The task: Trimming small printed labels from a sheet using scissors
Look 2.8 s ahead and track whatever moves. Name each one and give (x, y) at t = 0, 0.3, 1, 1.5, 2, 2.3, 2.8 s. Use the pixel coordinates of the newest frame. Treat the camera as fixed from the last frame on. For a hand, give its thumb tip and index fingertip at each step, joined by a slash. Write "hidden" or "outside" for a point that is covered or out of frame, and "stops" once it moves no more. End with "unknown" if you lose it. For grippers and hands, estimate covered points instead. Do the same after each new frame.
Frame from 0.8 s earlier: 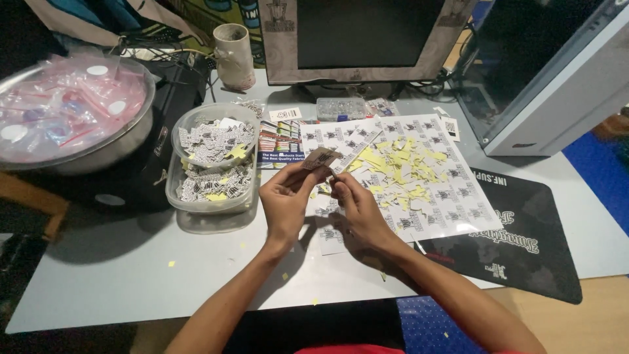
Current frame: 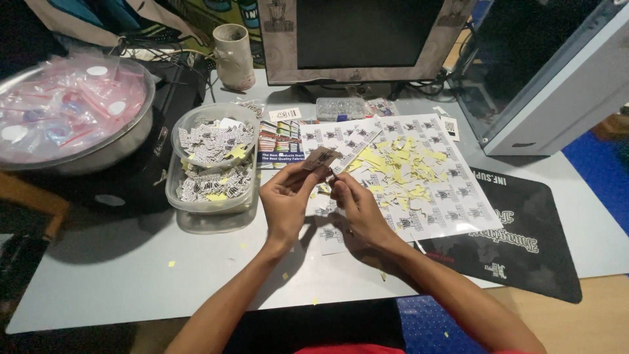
small printed label piece: (320, 160) (325, 158) (337, 163) (322, 153) (327, 156) stops
small red-handled snip scissors: (333, 180) (357, 168) (366, 176) (329, 182) stops
right hand: (338, 181)/(325, 190) (362, 169)/(336, 176) (349, 177)/(342, 176) (333, 187)/(310, 191) (334, 188)/(319, 202) stops

